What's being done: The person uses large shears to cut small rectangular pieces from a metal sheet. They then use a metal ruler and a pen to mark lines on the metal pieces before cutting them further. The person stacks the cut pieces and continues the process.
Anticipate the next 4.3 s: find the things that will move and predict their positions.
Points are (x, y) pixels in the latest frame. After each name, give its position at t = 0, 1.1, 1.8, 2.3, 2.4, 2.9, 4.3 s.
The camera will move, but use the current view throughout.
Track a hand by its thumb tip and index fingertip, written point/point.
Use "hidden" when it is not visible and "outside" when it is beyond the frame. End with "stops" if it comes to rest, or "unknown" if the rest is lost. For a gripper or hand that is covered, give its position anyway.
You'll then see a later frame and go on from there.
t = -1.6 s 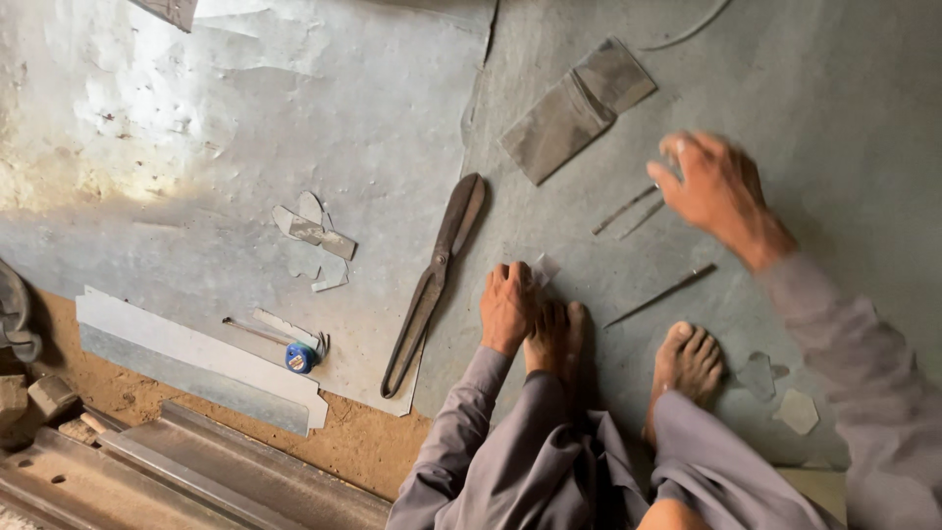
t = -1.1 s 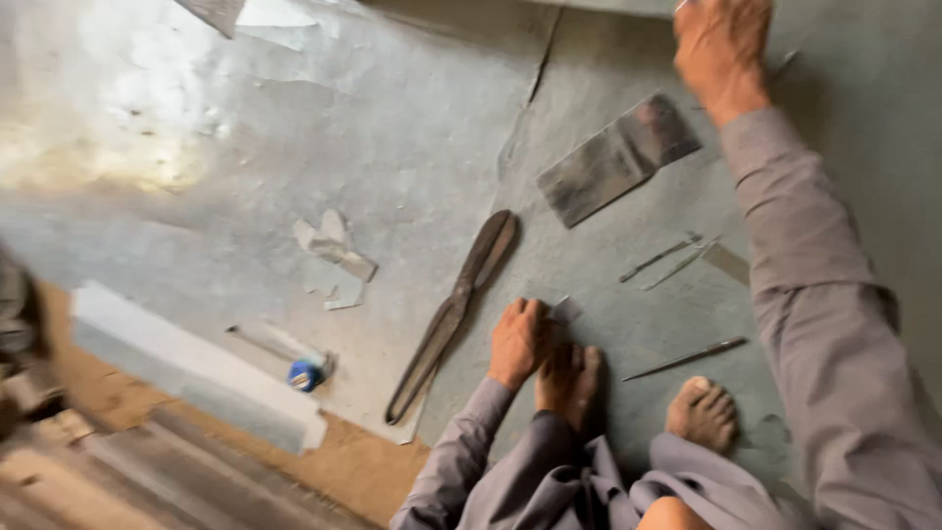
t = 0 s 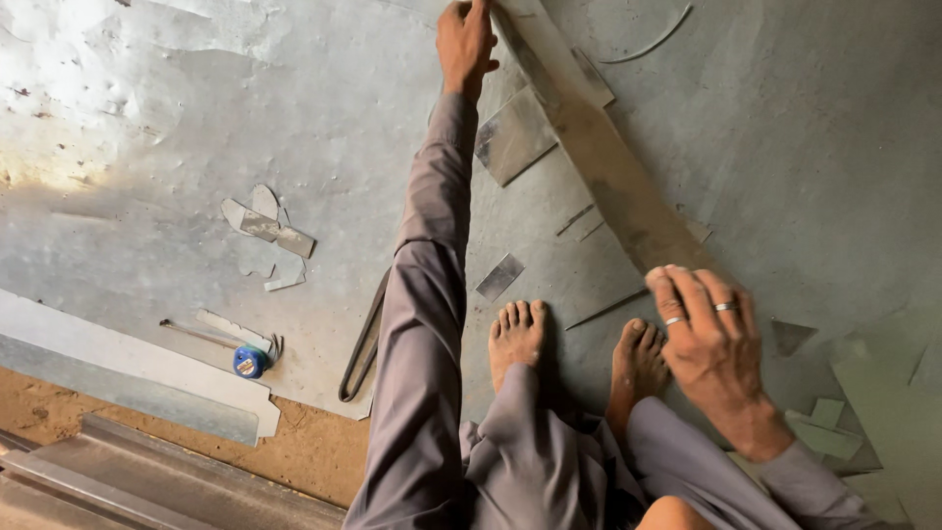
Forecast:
long shiny sheet metal strip: (577, 125) (489, 96) (491, 93) (511, 125) (519, 123) (590, 106) (590, 121)
creased rectangular metal plate: (533, 124) (533, 124) (533, 124) (533, 124) (533, 124) (535, 135) (558, 208)
left hand: outside/(484, 16) (444, 77)/(461, 107) (466, 105)/(481, 115) (477, 123)/(484, 136) (480, 132)/(483, 147) (523, 164)/(490, 127) (512, 263)/(515, 258)
right hand: (674, 303)/(657, 273) (688, 373)/(654, 328) (674, 372)/(697, 314) (712, 336)/(719, 328) (715, 332)/(724, 330) (762, 246)/(776, 215) (693, 257)/(718, 235)

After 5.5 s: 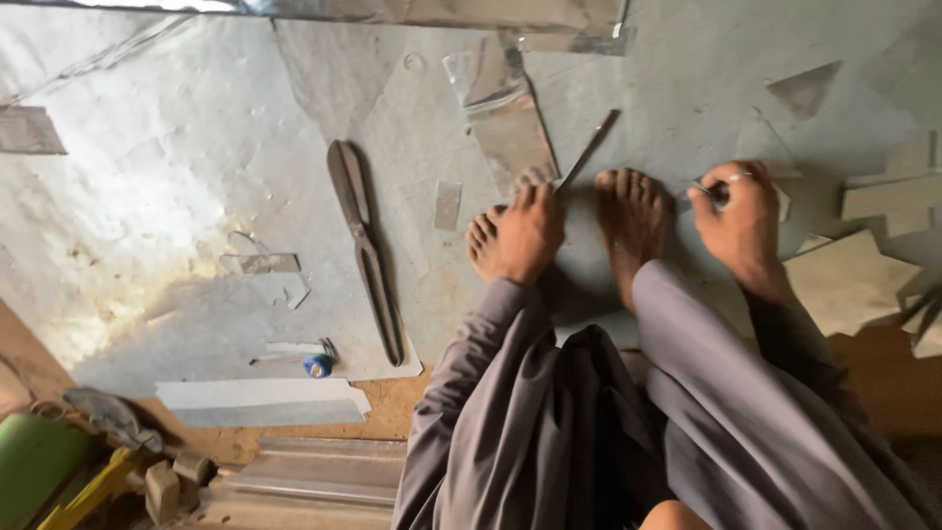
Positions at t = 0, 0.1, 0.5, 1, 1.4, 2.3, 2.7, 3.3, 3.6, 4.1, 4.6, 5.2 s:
creased rectangular metal plate: (502, 115) (508, 118) (538, 130) stops
thin pointed metal scriber: (586, 152) (598, 146) (484, 182) (511, 156) (516, 151) (517, 147) (517, 147) (519, 147) (518, 146) (511, 155) stops
small gray shaped metal template: (705, 193) (694, 195) (573, 180) (555, 162) (555, 163) (558, 163) (557, 161) (562, 162) (560, 161) (555, 163) stops
left hand: (558, 206)/(546, 187) (569, 201)/(558, 170) (522, 233)/(516, 227) (529, 203)/(511, 182) (534, 191)/(520, 173) (532, 188)/(519, 173) (531, 188)/(518, 172) (532, 189)/(519, 174) (532, 189)/(518, 176) (526, 180)/(514, 175) stops
right hand: (693, 195)/(711, 182) (692, 189)/(710, 173) (600, 176)/(601, 165) (573, 183)/(563, 151) (572, 180)/(566, 155) (574, 182)/(569, 160) (573, 181)/(569, 161) (573, 183)/(571, 163) stops

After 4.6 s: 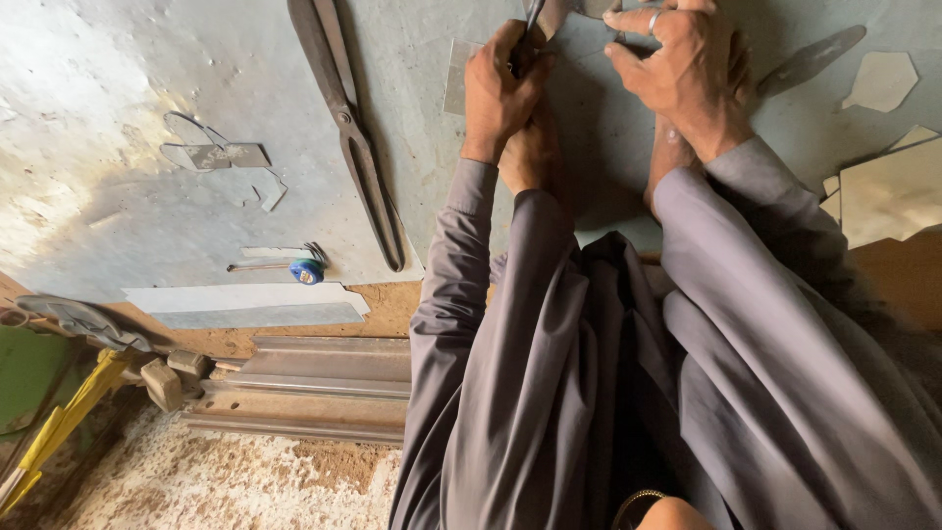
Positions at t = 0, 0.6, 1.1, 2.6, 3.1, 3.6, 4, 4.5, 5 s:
thin pointed metal scriber: (530, 21) (529, 24) (530, 17) (470, 109) (567, 22) outside outside outside outside
left hand: (550, 54)/(532, 46) (550, 51)/(540, 41) (550, 49)/(537, 41) (497, 83)/(491, 65) (615, 32)/(611, 24) (621, 24)/(613, 12) (622, 27)/(610, 13) (620, 27)/(620, 6) outside
right hand: (617, 54)/(617, 25) (620, 52)/(619, 23) (620, 50)/(620, 18) (547, 92)/(560, 51) (550, 99)/(567, 78) (556, 78)/(578, 74) (554, 81)/(577, 83) (560, 77)/(580, 86) (556, 84)/(576, 69)

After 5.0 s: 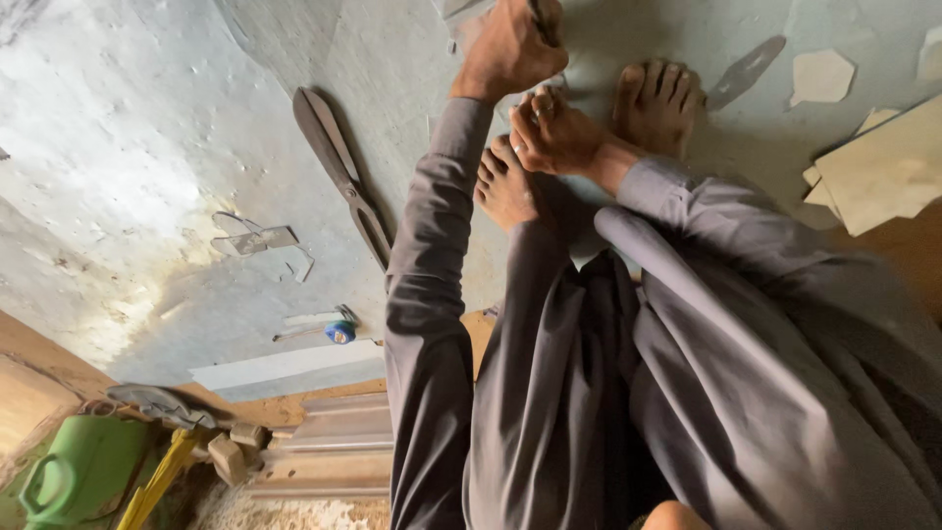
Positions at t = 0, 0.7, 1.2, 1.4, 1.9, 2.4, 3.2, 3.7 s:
thin pointed metal scriber: (539, 18) (541, 39) (488, 71) (432, 95) (475, 93) (475, 94) (452, 138) (515, 56)
left hand: (552, 48)/(544, 40) (554, 62)/(545, 59) (524, 77)/(512, 72) (479, 78)/(478, 91) (509, 96)/(492, 115) (509, 96)/(497, 110) (494, 96)/(489, 95) (557, 61)/(545, 57)
right hand: (517, 130)/(530, 114) (522, 124)/(541, 121) (524, 130)/(528, 113) (535, 132)/(523, 113) (538, 115)/(542, 113) (538, 114)/(540, 109) (537, 116)/(536, 98) (535, 126)/(545, 111)

